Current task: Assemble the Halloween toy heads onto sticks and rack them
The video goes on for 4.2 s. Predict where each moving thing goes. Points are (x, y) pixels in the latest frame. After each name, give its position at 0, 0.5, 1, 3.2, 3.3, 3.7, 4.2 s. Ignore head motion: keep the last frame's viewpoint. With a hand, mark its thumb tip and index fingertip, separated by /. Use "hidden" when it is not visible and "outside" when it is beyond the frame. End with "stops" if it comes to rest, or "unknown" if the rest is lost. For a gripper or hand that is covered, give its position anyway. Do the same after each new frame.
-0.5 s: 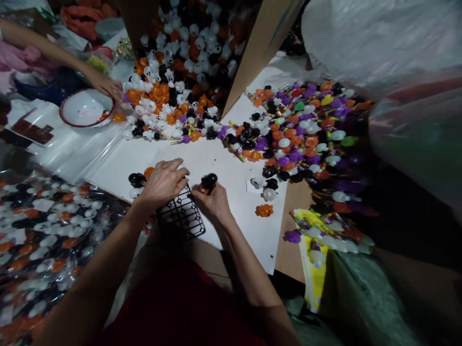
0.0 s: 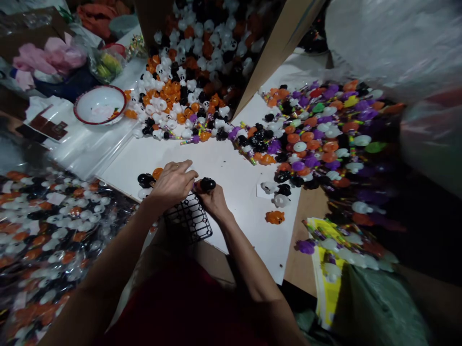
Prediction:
black plastic grid rack: (188, 214) (182, 221) (179, 217) (186, 204) (185, 207) (184, 208) (179, 218)
black head toy stick: (207, 185) (204, 200) hidden (196, 174) stops
orange pumpkin toy stick: hidden hidden hidden (224, 195) (226, 199) (191, 198) (174, 176)
left hand: (192, 179)/(195, 178) (192, 183)/(197, 181) (197, 177)/(197, 172) (170, 198)/(169, 196) (170, 199)/(170, 197) (173, 200)/(171, 198) (181, 195)/(179, 176)
right hand: (195, 187)/(195, 187) (198, 198)/(193, 196) (193, 190)/(190, 186) (207, 211)/(211, 212) (204, 210)/(207, 211) (195, 211)/(195, 209) (182, 200)/(179, 194)

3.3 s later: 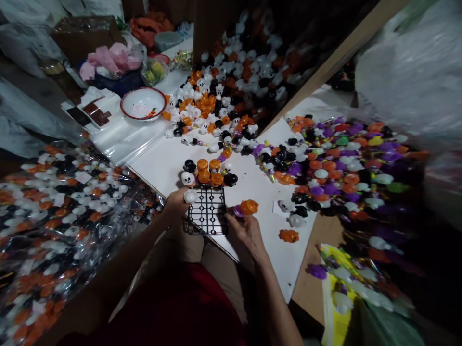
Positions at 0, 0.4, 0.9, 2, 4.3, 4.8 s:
orange pumpkin toy stick: (249, 207) (215, 200) (205, 176) (206, 173) hidden hidden
left hand: (192, 197)/(192, 195) (194, 198)/(192, 196) (209, 195)/(212, 177) (203, 185)/(206, 180) (210, 181)/(213, 175) (210, 180)/(209, 176)
right hand: (226, 213)/(226, 215) (217, 212)/(215, 211) (208, 200)/(205, 193) (209, 199)/(205, 193) (251, 165)/(252, 157) (264, 162)/(263, 160)

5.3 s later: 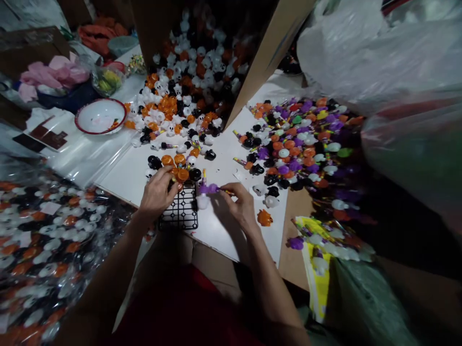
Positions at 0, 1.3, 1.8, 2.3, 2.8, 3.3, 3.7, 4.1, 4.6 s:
black plastic grid rack: (180, 205) (182, 202) (177, 207) (180, 206) (172, 204) (174, 200) (176, 194) stops
white ghost toy stick with purple bead: (203, 201) (241, 181) (188, 190) hidden hidden hidden hidden hidden hidden
orange pumpkin toy stick: (195, 152) (195, 152) (195, 152) (195, 152) (195, 152) (207, 156) (215, 159) (210, 166) (203, 175)
left hand: (178, 181)/(178, 178) (179, 181)/(180, 176) (178, 180)/(180, 175) (190, 185)/(191, 174) (196, 188)/(199, 184) (185, 177)/(188, 173) (187, 169)/(189, 167) stops
right hand: (226, 191)/(224, 189) (212, 194)/(214, 195) (187, 194)/(183, 189) (203, 202)/(197, 196) (192, 191)/(187, 189) (192, 158)/(187, 158) (212, 176)/(215, 172) unknown

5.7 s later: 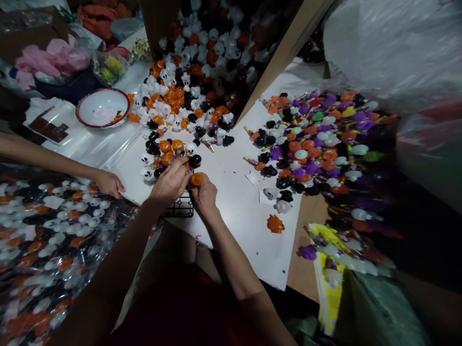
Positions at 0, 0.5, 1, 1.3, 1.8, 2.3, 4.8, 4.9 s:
black plastic grid rack: (178, 196) (176, 197) (175, 195) (187, 209) (184, 199) (181, 195) stops
black head toy stick: hidden hidden hidden hidden hidden (232, 171) (199, 189) (194, 188)
left hand: (189, 173)/(191, 169) (198, 175)/(200, 165) (192, 173)/(193, 170) (209, 187)/(211, 183) (205, 163)/(204, 156) (163, 134)/(164, 127) (177, 193)/(174, 188) (177, 193)/(175, 188)
right hand: (190, 180)/(194, 180) (192, 179)/(192, 177) (188, 182)/(187, 178) (202, 195)/(201, 191) (214, 151)/(215, 151) (223, 193)/(227, 197) (186, 192)/(187, 191) (185, 192)/(187, 192)

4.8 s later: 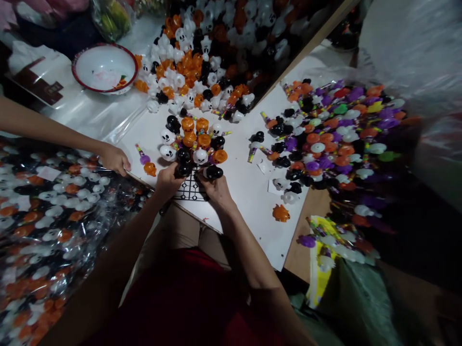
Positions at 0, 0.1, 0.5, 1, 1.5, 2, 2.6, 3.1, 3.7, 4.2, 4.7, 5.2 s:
black plastic grid rack: (191, 178) (191, 178) (191, 178) (192, 175) (200, 163) stops
black head toy stick: (183, 169) (183, 170) (185, 171) (185, 164) (207, 150) stops
black head toy stick: (214, 173) (209, 171) (207, 173) (203, 167) (221, 154) stops
orange pumpkin toy stick: (150, 168) (150, 168) (150, 168) (150, 168) (150, 168) (167, 165) (174, 151) (180, 148) (182, 145) stops
black head toy stick: (258, 137) (258, 137) (258, 137) (258, 137) (260, 140) (250, 171) (240, 174) (234, 156) (228, 153) (225, 153) (227, 152) (225, 156)
left hand: (187, 175)/(183, 170) (187, 175)/(184, 170) (188, 175)/(183, 168) (191, 168)/(189, 162) (133, 155)/(142, 151) (149, 172)/(149, 168) (184, 158)/(181, 161) (183, 159)/(180, 163) (186, 160)/(181, 165) stops
right hand: (198, 175)/(198, 174) (197, 174)/(198, 175) (195, 173)/(199, 174) (208, 173)/(206, 171) (248, 159)/(252, 155) (232, 182)/(232, 184) (221, 183)/(220, 182) (214, 160)/(214, 160) (216, 160)/(217, 158) (214, 161)/(215, 158) (215, 157)/(217, 156) (213, 160)/(214, 159)

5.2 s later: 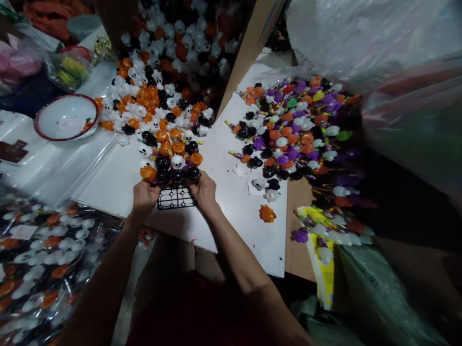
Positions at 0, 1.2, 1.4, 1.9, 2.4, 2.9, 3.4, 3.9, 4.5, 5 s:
black plastic grid rack: (175, 187) (178, 203) (178, 203) (178, 203) (176, 204) (172, 197) (173, 203) (182, 200) (183, 204) (179, 201)
orange pumpkin toy stick: (148, 173) (149, 188) stops
black head toy stick: (193, 174) (196, 187) stops
white ghost toy stick: hidden hidden hidden (127, 203) (150, 205) (156, 197) hidden hidden (154, 208) hidden
white ghost toy stick: hidden (209, 137) (223, 147) (228, 205) (187, 231) (182, 206) (172, 204) stops
black head toy stick with orange bead: hidden hidden hidden hidden hidden hidden hidden (228, 155) (219, 176) (212, 198)
left hand: (162, 184)/(154, 191) (156, 141)/(158, 140) (154, 147)/(154, 146) (147, 215)/(141, 212) (162, 207)/(159, 202) (163, 206)/(158, 199) (181, 203)/(180, 189) (179, 201)/(177, 187) (215, 209)/(207, 188) (190, 213)/(180, 184)
right hand: (188, 178)/(190, 176) (219, 155)/(222, 160) (227, 166)/(229, 172) (211, 217)/(218, 215) (181, 228)/(186, 225) (173, 204)/(175, 199) (180, 206)/(174, 203) (221, 173)/(218, 173) (226, 194)/(228, 186) (211, 214)/(208, 208)

